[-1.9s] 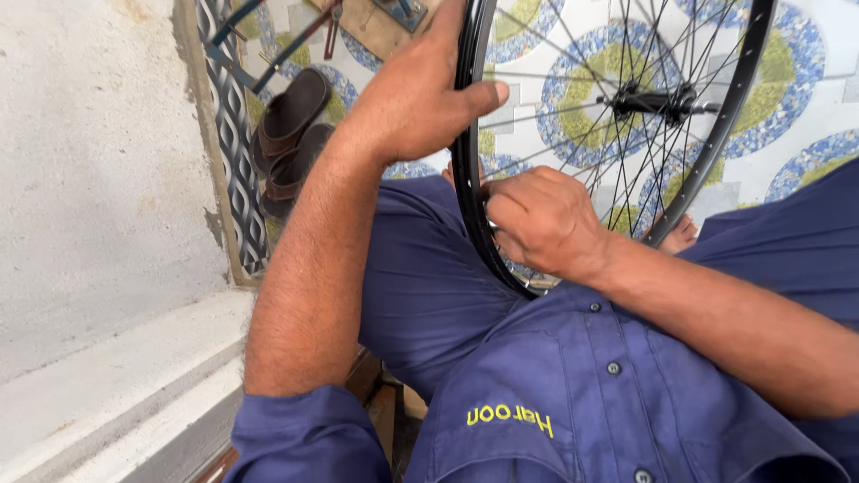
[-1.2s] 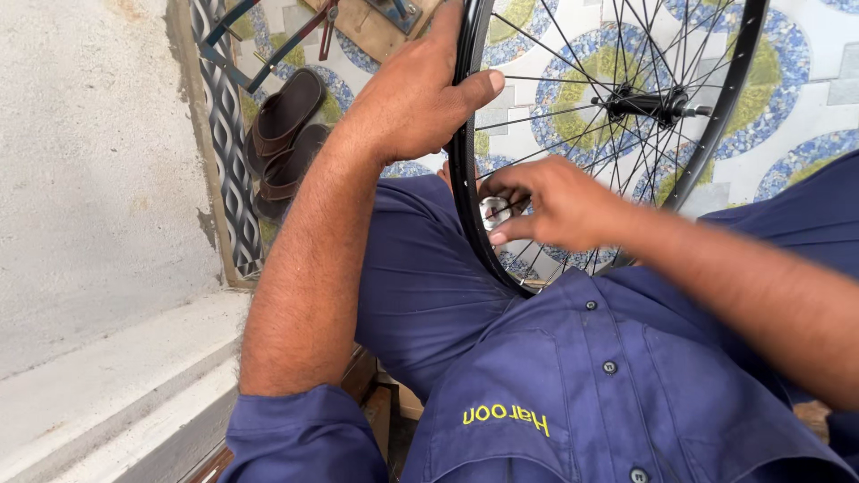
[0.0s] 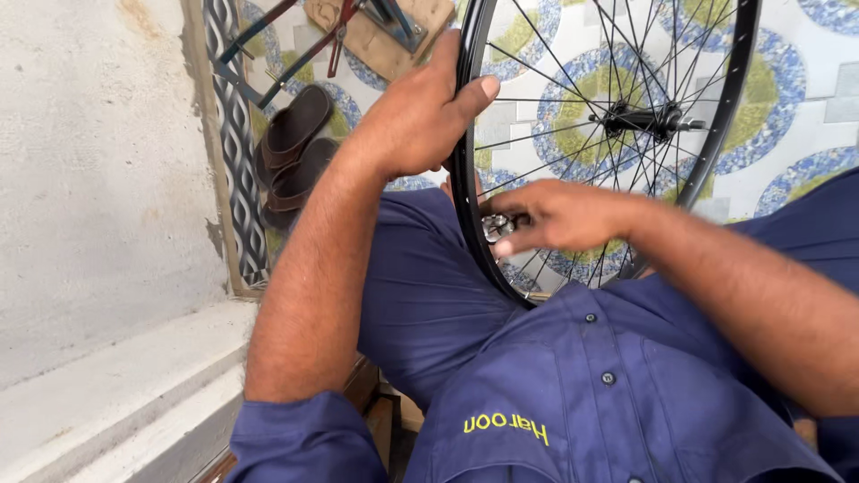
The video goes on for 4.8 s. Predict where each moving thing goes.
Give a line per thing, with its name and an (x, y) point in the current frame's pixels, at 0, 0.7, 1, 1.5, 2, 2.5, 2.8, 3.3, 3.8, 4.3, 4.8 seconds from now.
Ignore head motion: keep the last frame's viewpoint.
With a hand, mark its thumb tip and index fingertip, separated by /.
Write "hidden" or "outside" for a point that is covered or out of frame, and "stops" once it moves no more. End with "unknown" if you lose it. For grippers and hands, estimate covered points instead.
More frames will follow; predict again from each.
black spoked bicycle wheel: (619, 119) (622, 104) (623, 113) (635, 112) (628, 108) (621, 112) (616, 114) (618, 118) (617, 113) (625, 108) (626, 123)
round silver spoke wrench: (499, 227) (514, 244) (483, 203) (488, 208) (485, 203) (490, 206) (489, 207) (492, 207) (490, 209) (494, 231) (497, 252)
left hand: (494, 74)/(457, 22) (486, 73)/outside (488, 85)/outside (491, 61)/outside (488, 67)/outside (486, 68)/outside (488, 72)/outside (491, 78)/outside (489, 75)/outside (489, 76)/outside (518, 28)/outside
right hand: (503, 254)/(479, 219) (522, 257)/(519, 237) (486, 203)/(484, 191) (502, 231)/(499, 213) (489, 222)/(486, 196) (500, 230)/(480, 197) (494, 244)/(493, 208) (495, 235)/(485, 197) (496, 228)/(483, 204) (490, 219)/(498, 207) (501, 267)/(488, 243)

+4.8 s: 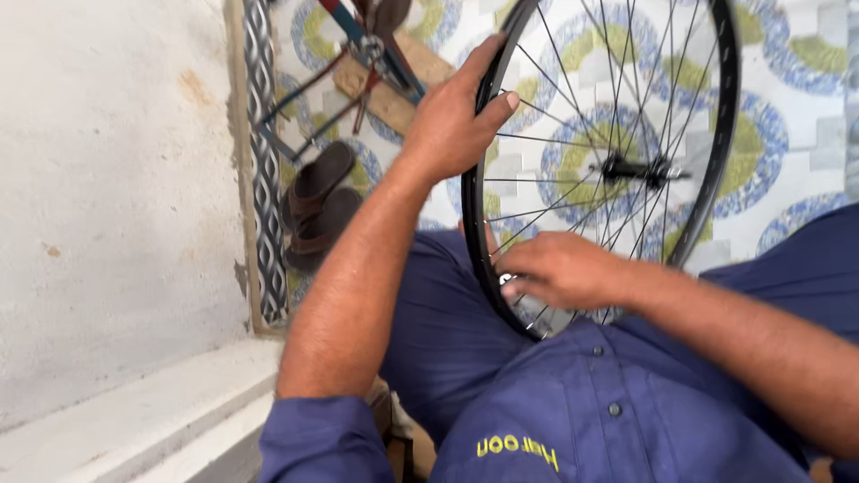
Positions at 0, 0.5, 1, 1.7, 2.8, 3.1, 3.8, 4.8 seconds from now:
round silver spoke wrench: (507, 282) (501, 244) (502, 244) (506, 245) (500, 245) (504, 250) (530, 275) (506, 244)
left hand: (520, 94)/(494, 29) (506, 122)/(488, 57) (499, 116)/(484, 56) (510, 120)/(493, 56) (498, 120)/(486, 59) (501, 119)/(487, 55) (509, 130)/(493, 52) (511, 132)/(500, 50)
right hand: (511, 296)/(499, 274) (506, 245)/(502, 232) (507, 262)/(495, 234) (521, 260)/(496, 236) (513, 262)/(512, 247) (500, 263)/(498, 240) (534, 296)/(529, 271) (502, 257)/(497, 229)

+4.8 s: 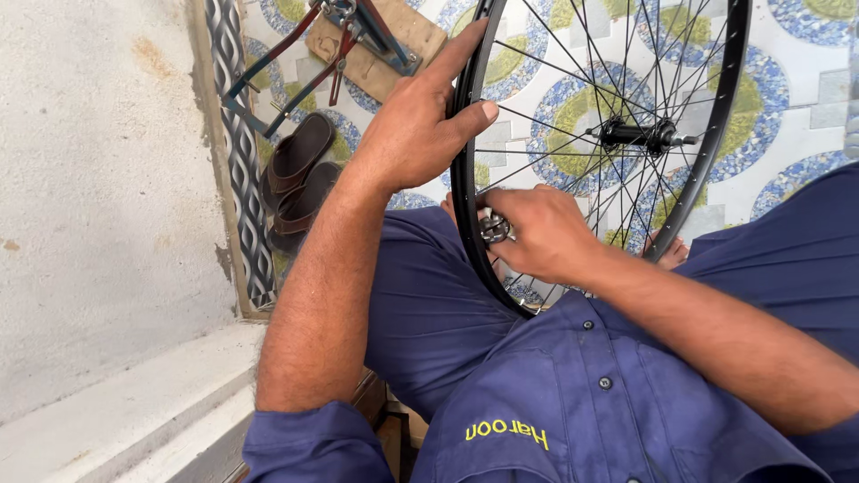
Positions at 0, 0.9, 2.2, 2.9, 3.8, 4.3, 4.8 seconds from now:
round silver spoke wrench: (494, 227) (486, 223) (491, 224) (488, 235) (504, 250) (514, 260) (492, 227)
left hand: (497, 106)/(482, 11) (498, 103)/(480, 11) (496, 92)/(481, 16) (498, 86)/(482, 9) (494, 82)/(481, 10) (483, 111)/(464, 14) (488, 119)/(467, 27)
right hand: (490, 241)/(485, 211) (499, 237)/(500, 217) (501, 241)/(489, 221) (497, 246)/(499, 226) (489, 221)/(497, 220) (521, 274)/(514, 253) (505, 238)/(500, 226)

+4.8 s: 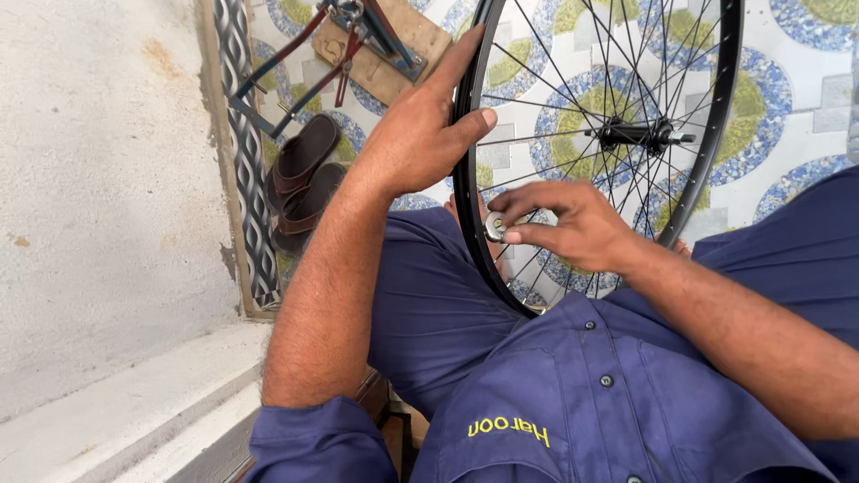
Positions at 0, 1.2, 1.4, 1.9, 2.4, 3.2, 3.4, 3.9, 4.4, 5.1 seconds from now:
black spoked bicycle wheel: (612, 133) (616, 131) (618, 128) (619, 131) (615, 130) (612, 132) (629, 126) (615, 124) stops
round silver spoke wrench: (495, 225) (497, 223) (501, 223) (501, 221) (499, 225) (497, 229) (500, 226) (508, 256) (511, 272) (513, 266)
left hand: (492, 120)/(471, 31) (493, 115)/(477, 29) (497, 112)/(481, 23) (502, 109)/(488, 14) (495, 111)/(480, 24) (493, 110)/(480, 17) (509, 106)/outside (501, 96)/(489, 11) (496, 109)/(476, 20) (499, 110)/(482, 22)
right hand: (508, 236)/(503, 225) (499, 237)/(512, 216) (498, 253)/(487, 215) (505, 243)/(490, 213) (490, 231)/(490, 203) (492, 238)/(490, 213) (509, 233)/(484, 221) (508, 264)/(506, 251) (512, 267)/(508, 259) (517, 268)/(507, 257)

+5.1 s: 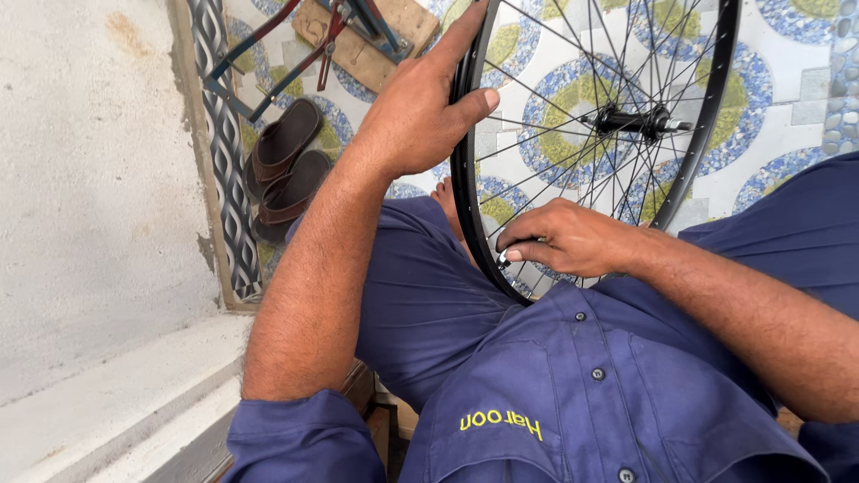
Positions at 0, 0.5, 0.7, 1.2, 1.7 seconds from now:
round silver spoke wrench: (505, 258) (524, 201) (495, 202) (489, 206) (492, 210)
right hand: (509, 259)/(499, 248) (527, 228)/(531, 204) (492, 218)/(491, 196) (504, 203)/(495, 198) (505, 218)/(502, 202)

